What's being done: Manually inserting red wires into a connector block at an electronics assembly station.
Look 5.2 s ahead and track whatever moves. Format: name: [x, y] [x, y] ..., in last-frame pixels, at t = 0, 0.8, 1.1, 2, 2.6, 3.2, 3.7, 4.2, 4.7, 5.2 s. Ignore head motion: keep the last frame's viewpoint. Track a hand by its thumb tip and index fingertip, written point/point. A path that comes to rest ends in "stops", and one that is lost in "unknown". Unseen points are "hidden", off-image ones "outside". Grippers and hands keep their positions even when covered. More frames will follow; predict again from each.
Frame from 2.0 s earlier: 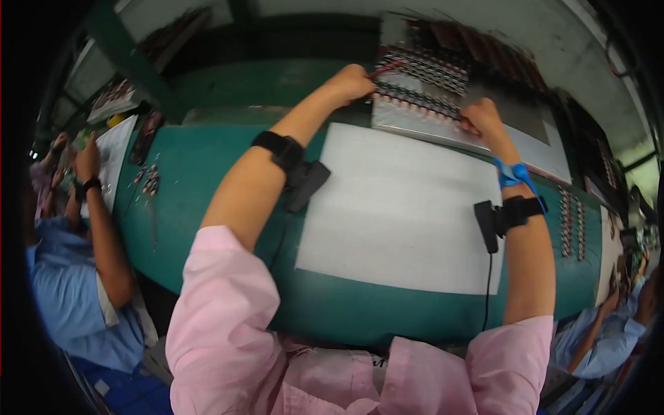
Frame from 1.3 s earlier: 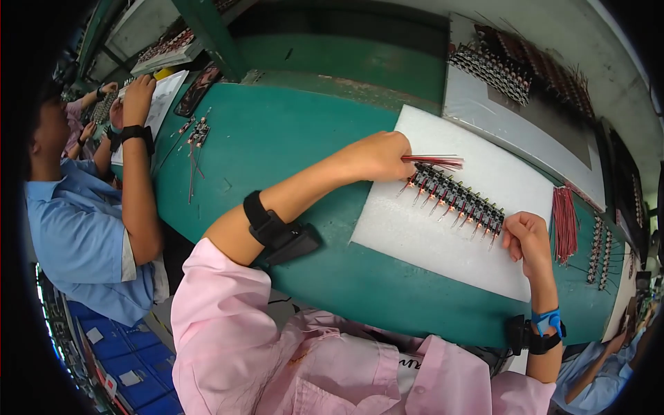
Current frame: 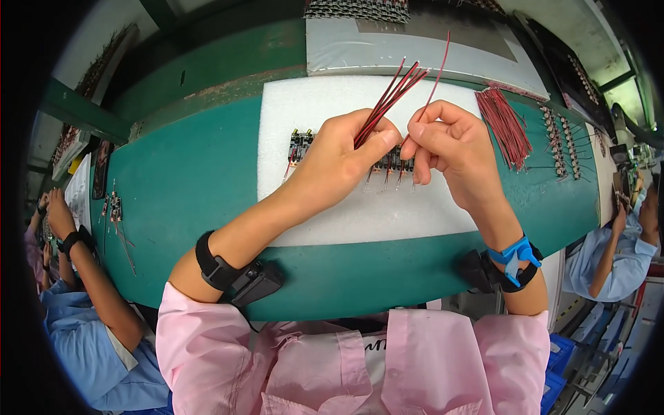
bundle of red wires: [382, 109] [419, 120] [442, 138] [413, 137] [358, 128] [355, 124] [355, 125] [358, 128] [361, 127] [347, 79]
single red wire: [436, 83] hidden hidden hidden [446, 100] [449, 101] [436, 118] [442, 105] [431, 129] [408, 196]
left hand: [393, 129]/[391, 147] [411, 156]/[408, 153] [422, 164]/[420, 174] [412, 167]/[403, 168] [371, 142]/[355, 164] [366, 141]/[346, 166] [366, 141]/[348, 166] [369, 144]/[352, 168] [369, 139]/[346, 168] [363, 73]/[383, 98]
right hand: [417, 125]/[415, 132] [423, 139]/[420, 143] [450, 148]/[447, 151] [436, 161]/[438, 163] [422, 143]/[426, 144] [423, 143]/[428, 144] [424, 144]/[429, 144] [425, 144]/[431, 145] [425, 149]/[428, 144] [431, 144]/[425, 136]

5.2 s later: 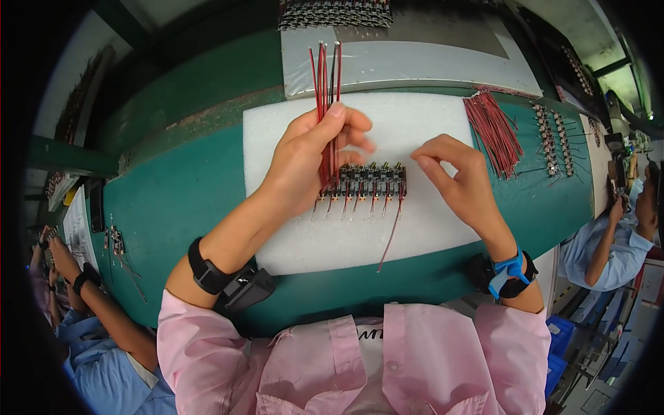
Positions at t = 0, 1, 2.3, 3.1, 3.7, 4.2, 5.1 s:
bundle of red wires: [328, 109] [388, 118] [366, 119] [335, 84] [361, 107] [362, 107] [376, 111]
single red wire: hidden [435, 84] [416, 114] [413, 160] [394, 223] stops
single red wire: hidden hidden hidden hidden hidden [375, 92] [434, 63]
left hand: [345, 102]/[368, 126] [394, 147]/[385, 149] [382, 139]/[357, 156] [364, 106]/[347, 128] [375, 88]/[403, 107] [377, 90]/[408, 105] [393, 138]/[385, 147]
right hand: [420, 165]/[414, 156] [403, 135]/[400, 136] [401, 162]/[405, 159] [406, 168]/[404, 161] [387, 146]/[386, 149] [388, 142]/[391, 149] [403, 120]/[407, 130]

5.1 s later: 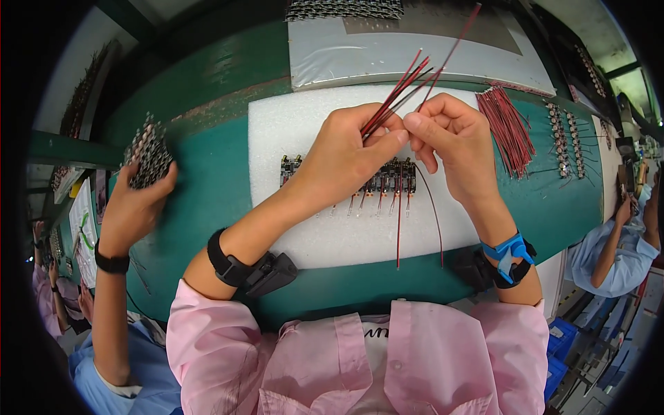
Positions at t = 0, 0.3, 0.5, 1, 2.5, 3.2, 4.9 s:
bundle of red wires: [386, 107] [409, 117] [413, 123] [413, 121] [351, 130] [349, 137] [355, 140]
single red wire: [446, 60] [452, 79] [460, 84] hidden [414, 98] [400, 103] [407, 145]
left hand: [402, 135]/[394, 144] [402, 152]/[395, 157] [405, 153]/[399, 157] [398, 149]/[396, 153] [363, 139]/[351, 160] [357, 149]/[346, 165] [354, 155]/[359, 154]
right hand: [413, 117]/[417, 127] [415, 132]/[419, 142] [424, 133]/[423, 139] [435, 135]/[432, 133] [402, 153]/[407, 152] [393, 154]/[397, 152] [400, 164]/[398, 156]

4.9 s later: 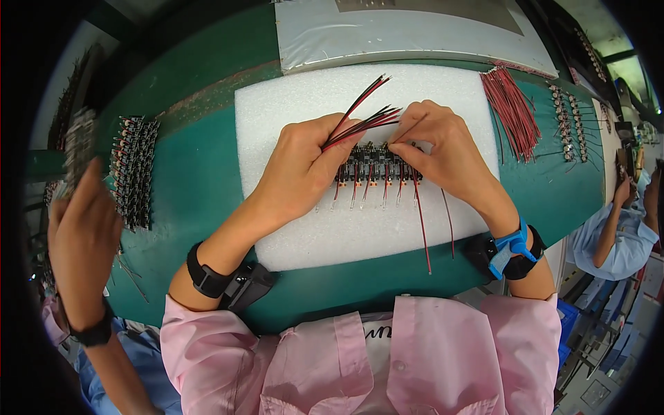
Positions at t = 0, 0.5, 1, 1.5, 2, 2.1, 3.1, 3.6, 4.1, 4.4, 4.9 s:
bundle of red wires: [351, 124] [390, 149] [319, 104] [314, 86] [364, 104] [366, 107] [346, 109] [318, 100] [328, 99] [327, 99] [316, 95]
single red wire: [411, 127] [405, 214] stops
single red wire: hidden hidden hidden [394, 54] [422, 68] [424, 61] [412, 70] [389, 79] [389, 78] [385, 82] [388, 104]
left hand: [351, 141]/[355, 140] [371, 147]/[361, 152] [350, 90]/[373, 112] [353, 67]/[383, 80] [385, 129]/[379, 140] [383, 133]/[377, 140] [364, 130]/[346, 142] [338, 111]/[323, 147] stops
right hand: [402, 148]/[399, 140] [411, 148]/[404, 150] [418, 126]/[415, 121] [393, 114]/[387, 123] [403, 105]/[397, 109] [396, 117]/[394, 117] [388, 128]/[391, 126] [382, 134]/[388, 132] stops

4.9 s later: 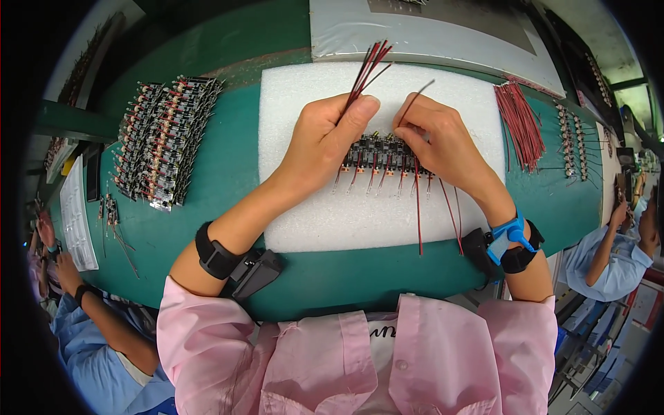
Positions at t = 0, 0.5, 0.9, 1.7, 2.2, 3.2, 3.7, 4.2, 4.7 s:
bundle of red wires: [349, 80] [339, 74] [344, 76] [346, 76] [358, 74] [380, 69] [389, 84] [393, 99] [366, 94]
single red wire: [413, 101] [413, 103] [413, 105] [419, 117] [420, 127] [406, 215] stops
single red wire: hidden hidden hidden hidden hidden [391, 62] [444, 48] [460, 76] [410, 76]
right hand: [404, 130]/[406, 125] [405, 134]/[407, 129] [403, 133]/[405, 127] [404, 132]/[406, 128] [402, 132]/[405, 128] [402, 120]/[401, 126] [419, 86]/[411, 97] [401, 114]/[401, 111] [388, 129]/[389, 122]

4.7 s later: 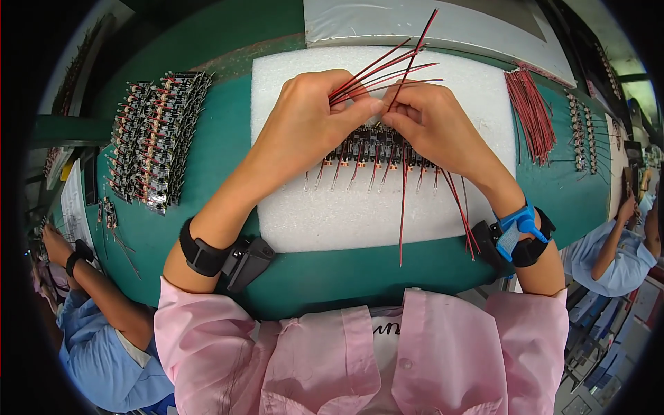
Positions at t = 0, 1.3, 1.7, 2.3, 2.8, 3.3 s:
bundle of red wires: [363, 81] [313, 45] stops
single red wire: [412, 60] [424, 66] [416, 58] [415, 59] [420, 69] [418, 73]
left hand: [375, 107]/[356, 107] [331, 45]/[337, 85] stops

